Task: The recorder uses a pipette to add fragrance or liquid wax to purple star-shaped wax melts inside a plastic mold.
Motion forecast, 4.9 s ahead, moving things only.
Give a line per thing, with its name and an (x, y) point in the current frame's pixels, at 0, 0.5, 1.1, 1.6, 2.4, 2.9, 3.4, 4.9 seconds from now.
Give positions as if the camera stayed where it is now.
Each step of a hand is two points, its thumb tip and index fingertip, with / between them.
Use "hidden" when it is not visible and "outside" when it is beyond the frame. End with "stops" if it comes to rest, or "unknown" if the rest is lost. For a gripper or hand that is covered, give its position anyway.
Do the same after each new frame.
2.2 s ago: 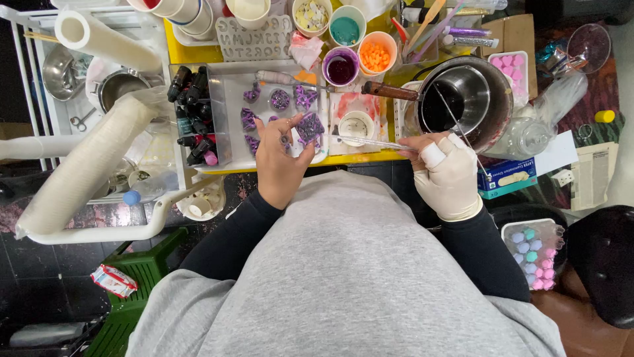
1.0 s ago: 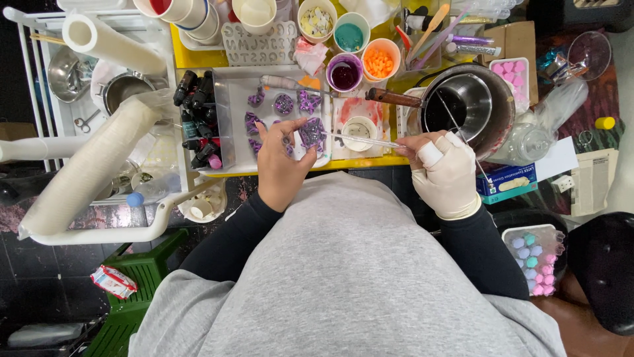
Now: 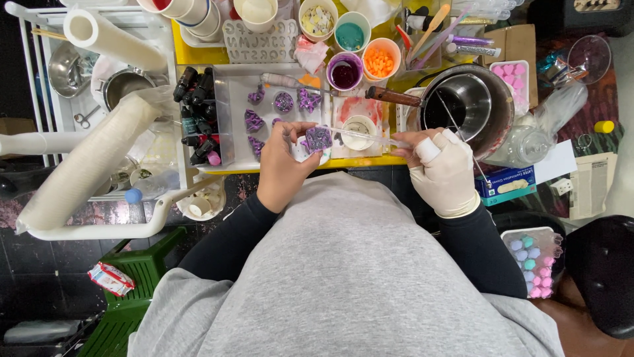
clear-handled thin brush: (371, 137) (373, 143) (376, 134) (375, 143) (396, 143) (391, 144) (378, 146) (348, 153)
square purple wax melt: (318, 138) (318, 140) (321, 142) (320, 141) (297, 125) stops
left hand: (318, 150)/(294, 141) (317, 153)/(294, 141) (321, 154)/(297, 142) (321, 155)/(297, 141) (298, 140)/(293, 119) (291, 137)/(291, 121) (305, 153)/(297, 137) (329, 165)/(326, 151)
right hand: (397, 150)/(399, 139) (401, 147)/(403, 141) (402, 146)/(405, 136) (414, 150)/(410, 143) (412, 155)/(420, 145) (409, 156)/(417, 148) (413, 144)/(409, 136) (395, 151)/(383, 139)

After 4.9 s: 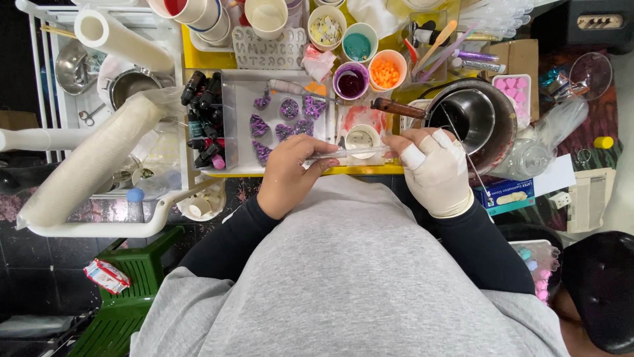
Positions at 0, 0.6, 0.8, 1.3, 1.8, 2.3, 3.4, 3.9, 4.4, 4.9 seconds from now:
clear-handled thin brush: (355, 152) (372, 147) (388, 144) (391, 144) (392, 144) (385, 138) (387, 138) (384, 137) (375, 136) (373, 136)
star-shaped purple wax melt: (314, 149) (314, 149) (314, 149) (314, 149) (314, 149) (322, 137) (328, 137) (326, 135) stops
left hand: (336, 163)/(332, 150) (330, 159)/(333, 142) (316, 152)/(320, 141) (302, 158)/(309, 142) (302, 149)/(305, 139) (319, 149)/(301, 134) (325, 150)/(305, 141) (322, 150)/(299, 147) (320, 149)/(299, 146) (321, 148)/(295, 143)
right hand: (402, 151)/(390, 139) (429, 150)/(414, 134) (425, 146)/(426, 134) (432, 149)/(437, 137) (428, 149)/(433, 138) (417, 143)/(423, 133) (424, 144)/(424, 134) (433, 145)/(425, 136) (423, 146)/(415, 133) (425, 147)/(416, 136)

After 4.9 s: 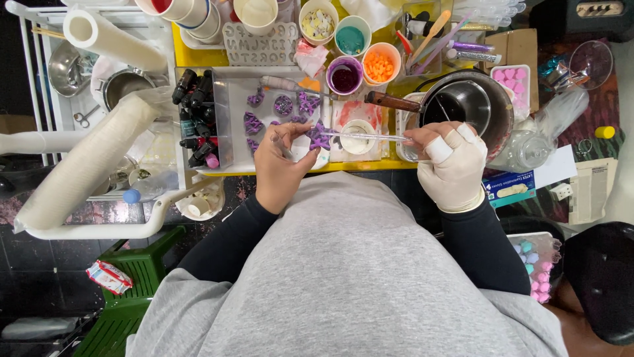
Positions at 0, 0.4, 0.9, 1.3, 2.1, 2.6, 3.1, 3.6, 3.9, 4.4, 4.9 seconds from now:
clear-handled thin brush: (369, 136) (373, 140) (374, 141) (373, 139) (366, 145) (374, 142) (371, 137) (376, 139) (378, 141) (361, 147) (362, 151)
star-shaped purple wax melt: (319, 136) (312, 130) (312, 128) (311, 127) (313, 128) (314, 131) (314, 134) (313, 135) (318, 142) stops
left hand: (317, 148)/(291, 144) (309, 143)/(283, 142) (311, 142)/(283, 141) (312, 141)/(284, 141) (312, 143)/(285, 142) (311, 144)/(289, 143) (312, 147)/(289, 143) (310, 147)/(292, 136) (316, 154)/(297, 147) (313, 163)/(311, 152) (308, 161)/(308, 154)
right hand: (421, 146)/(412, 135) (416, 146)/(410, 139) (412, 146)/(409, 138) (407, 149)/(406, 138) (396, 152)/(397, 144) (403, 150)/(404, 140) (411, 146)/(409, 138) (413, 146)/(412, 139) (420, 140)/(422, 133) (408, 145)/(405, 136) (413, 145)/(401, 142)

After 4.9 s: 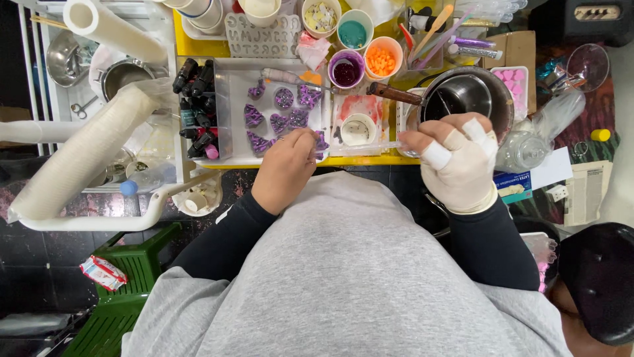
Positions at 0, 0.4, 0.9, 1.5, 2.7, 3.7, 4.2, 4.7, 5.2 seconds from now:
clear-handled thin brush: (365, 147) (349, 150) (344, 148) (384, 136) (381, 134) (383, 129) (380, 130) (373, 133) (375, 142)
star-shaped purple wax melt: (320, 142) (325, 142) (324, 141) (318, 130) (316, 128) (321, 133) (319, 131) (318, 130) (311, 126)
left hand: (309, 157)/(309, 149) (315, 158)/(319, 144) (315, 157)/(316, 144) (311, 146)/(299, 140) (311, 142)/(289, 144) (315, 147)/(292, 146) (314, 145)/(291, 147) (316, 144)/(290, 144) (312, 142)/(284, 147)
right hand: (417, 142)/(405, 138) (385, 147)/(374, 140) (379, 152)/(364, 135) (436, 141)/(429, 133) (425, 143)/(418, 132) (416, 137)/(416, 130) (415, 137)/(415, 130) (413, 139)/(413, 135) (410, 146)/(409, 146)

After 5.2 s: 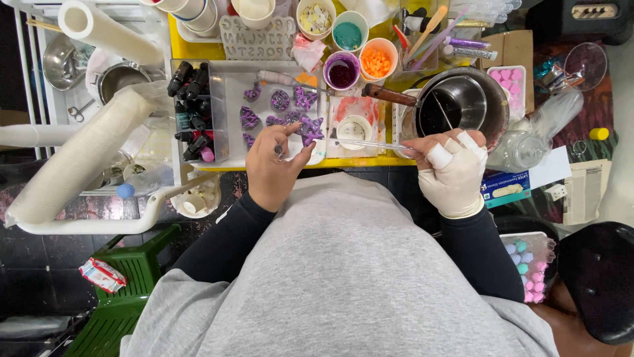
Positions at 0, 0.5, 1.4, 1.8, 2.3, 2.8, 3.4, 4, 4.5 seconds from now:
star-shaped purple wax melt: (310, 129) (309, 127) (316, 129) (318, 130) (318, 131) (310, 147) (309, 154) stops
left hand: (311, 144)/(283, 149) (309, 142)/(283, 149) (311, 142)/(286, 148) (313, 143)/(287, 149) (313, 143)/(287, 151) (305, 157)/(297, 150) (297, 149)/(288, 142) (288, 138)/(275, 125) (286, 138)/(269, 126)
right hand: (409, 148)/(408, 148) (415, 151)/(412, 150) (410, 152)/(408, 148) (406, 152)/(407, 151) (406, 150)/(407, 148) (415, 152)/(417, 141) (412, 156)/(410, 143) (394, 158)/(397, 146) (402, 157)/(406, 146)

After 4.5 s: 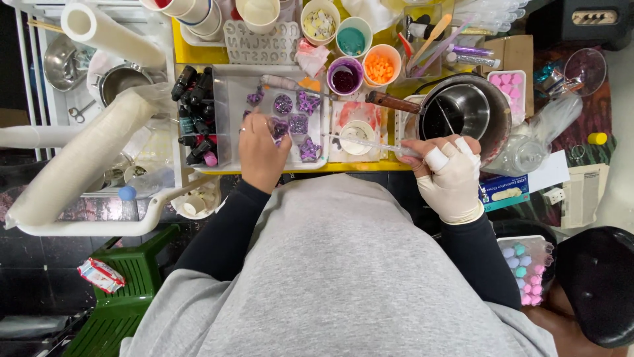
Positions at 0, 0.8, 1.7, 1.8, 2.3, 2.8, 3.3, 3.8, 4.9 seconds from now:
clear-handled thin brush: (376, 145) (458, 129) (442, 111) (447, 114) (438, 123) (401, 149) (397, 154) (373, 153) (381, 146)
heart-shaped purple wax melt: (278, 129) (363, 146) (414, 133) (414, 134) (390, 133) (352, 137) (350, 141) (353, 141) (346, 138)
left hand: (286, 136)/(269, 125) (360, 163)/(336, 148) (406, 150)/(400, 130) (406, 150)/(395, 134) (389, 145)/(361, 141) (348, 157)/(330, 155) (342, 159)/(333, 155) (347, 164)/(340, 154) (346, 155)/(338, 149)
right hand: (402, 157)/(406, 146) (441, 168)/(427, 164) (452, 146)/(446, 132) (456, 147)/(449, 138) (466, 144)/(472, 135) (453, 150)/(453, 140) (445, 151)/(441, 143) (413, 145)/(404, 139) (438, 141)/(420, 125)

